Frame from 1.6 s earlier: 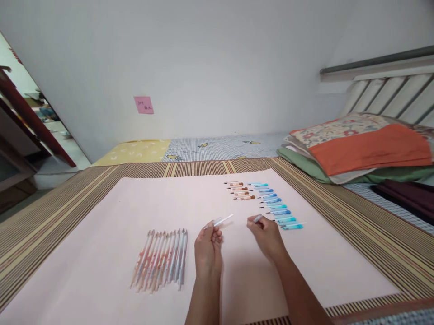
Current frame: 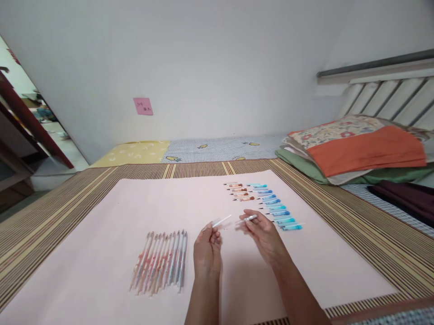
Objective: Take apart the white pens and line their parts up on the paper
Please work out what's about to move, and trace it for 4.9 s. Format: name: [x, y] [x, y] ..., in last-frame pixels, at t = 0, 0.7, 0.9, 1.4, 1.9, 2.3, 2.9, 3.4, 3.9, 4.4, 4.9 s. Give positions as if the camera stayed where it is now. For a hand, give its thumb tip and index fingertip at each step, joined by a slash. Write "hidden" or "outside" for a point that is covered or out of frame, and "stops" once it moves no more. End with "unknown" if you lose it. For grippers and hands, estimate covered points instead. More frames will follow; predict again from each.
white pen: [220, 221] [221, 221] [221, 221] [222, 222] [228, 221] [229, 221] [231, 224] [234, 224] [233, 225] [249, 209] [248, 207]
left hand: [211, 225]/[212, 225] [211, 225]/[213, 226] [211, 224]/[213, 226] [212, 224]/[214, 226] [218, 221]/[218, 222] [218, 220]/[216, 221] [226, 222]/[225, 222] [233, 227]/[229, 222] [229, 224]/[228, 221] [221, 221]/[219, 221] [218, 220]/[218, 221]
right hand: [247, 220]/[246, 212] [244, 219]/[248, 220] [243, 218]/[249, 221] [242, 218]/[249, 222] [253, 213]/[253, 213] [251, 214]/[249, 214] [235, 220]/[233, 219] [235, 220]/[234, 219] [234, 221]/[234, 219] [246, 203]/[252, 205] unknown

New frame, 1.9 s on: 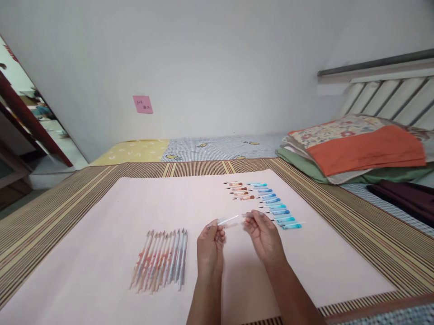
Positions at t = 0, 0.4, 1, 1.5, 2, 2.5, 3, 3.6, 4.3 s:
white pen: [229, 219] [229, 220] [232, 223] [234, 223] [234, 223] [249, 207] [247, 206] [246, 204] [243, 204]
left hand: [218, 219]/[218, 221] [218, 218]/[217, 220] [226, 221]/[226, 221] [234, 225]/[229, 220] [230, 222]/[228, 220] [221, 219]/[220, 219] [219, 218]/[218, 220] [217, 219]/[217, 220] [215, 219]/[216, 220]
right hand: [254, 211]/[254, 212] [251, 213]/[250, 213] [235, 219]/[233, 217] [236, 218]/[235, 218] [234, 219]/[235, 217] [246, 202]/[252, 204] unknown

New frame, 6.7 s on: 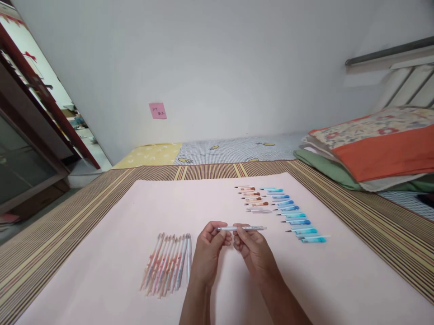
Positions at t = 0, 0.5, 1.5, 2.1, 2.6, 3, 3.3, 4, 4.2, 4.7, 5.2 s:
white pen: [241, 228] [245, 228] [247, 226] [242, 228] [240, 229] [238, 229] [236, 231] [235, 232] [231, 234] [230, 232] [227, 231]
left hand: [228, 230]/[226, 225] [231, 229]/[229, 234] [235, 233]/[238, 229] [230, 227]/[230, 227] [231, 226]/[228, 223] [231, 226]/[227, 227] [224, 222]/[223, 237] [224, 223]/[225, 232] [217, 221]/[216, 238] [217, 221]/[216, 235] [207, 221]/[207, 232]
right hand: [237, 227]/[235, 229] [241, 226]/[240, 234] [243, 223]/[241, 230] [237, 226]/[234, 228] [237, 227]/[236, 233] [234, 229]/[232, 230] [234, 229]/[229, 228] [234, 230]/[230, 227] [228, 235]/[226, 229] [231, 233]/[229, 227] [234, 231]/[235, 226]

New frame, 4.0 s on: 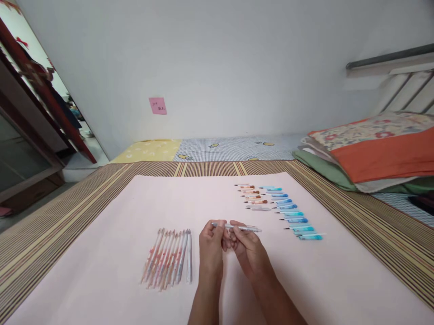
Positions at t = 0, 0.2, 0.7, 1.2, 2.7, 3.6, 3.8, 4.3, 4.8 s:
white pen: [237, 227] [232, 229] [231, 228] [229, 227] [216, 224] [235, 223] [238, 222] [244, 220] [239, 223]
left hand: [225, 219]/[225, 228] [218, 217]/[217, 234] [219, 217]/[217, 230] [209, 216]/[208, 228] [205, 218]/[207, 228] [223, 219]/[221, 220] [224, 220]/[221, 218] [219, 222]/[218, 221] [227, 222]/[224, 217]
right hand: [235, 226]/[230, 223] [230, 230]/[227, 225] [233, 228]/[229, 223] [235, 226]/[235, 222] [264, 221]/[264, 220] [245, 219]/[245, 224] [249, 218]/[250, 221] [255, 217]/[253, 220] [245, 219]/[242, 222]

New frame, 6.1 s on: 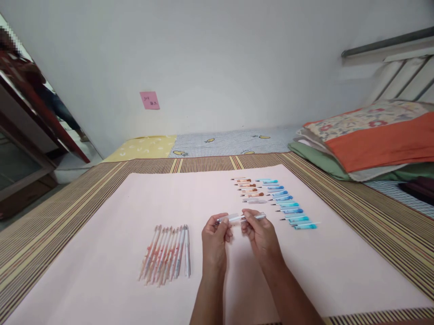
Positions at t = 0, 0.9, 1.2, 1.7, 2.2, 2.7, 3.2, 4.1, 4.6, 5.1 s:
white pen: [240, 218] [230, 219] [233, 218] [230, 225] [235, 227] [240, 223] [257, 211] [255, 209] [259, 209] [259, 209]
left hand: [229, 217]/[227, 216] [226, 217]/[223, 217] [229, 216]/[227, 218] [234, 221]/[232, 224] [237, 223]/[233, 225] [242, 222]/[235, 223] [225, 218]/[226, 219] [193, 211]/[194, 210] [98, 239]/[108, 247] [105, 236]/[110, 247]
right hand: [244, 211]/[244, 211] [229, 219]/[234, 214] [229, 217]/[234, 216] [242, 231]/[228, 225] [242, 229]/[240, 236] [250, 225]/[247, 229] [261, 210]/[258, 213] [261, 210]/[258, 211] [218, 256]/[214, 258] [199, 268]/[192, 244]

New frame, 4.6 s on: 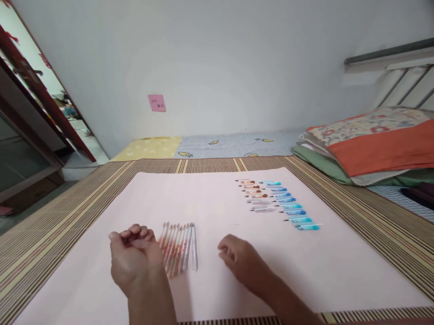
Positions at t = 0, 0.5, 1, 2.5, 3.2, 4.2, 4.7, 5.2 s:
white pen: [195, 246] [198, 242] [219, 235] [251, 217] [251, 217] [251, 221] [248, 216] [250, 217]
left hand: [115, 230]/[124, 238] [121, 228]/[125, 238] [158, 214]/[161, 222] [235, 212]/[235, 227] [242, 221]/[238, 218] [236, 215]/[236, 234] [242, 221]/[240, 226] [236, 216]/[239, 232]
right hand: [224, 252]/[220, 254] [205, 264]/[198, 240] [228, 238]/[224, 243] [249, 213]/[245, 219] [250, 215]/[245, 218] [246, 219]/[242, 218] [250, 214]/[248, 224] [250, 217]/[245, 215]

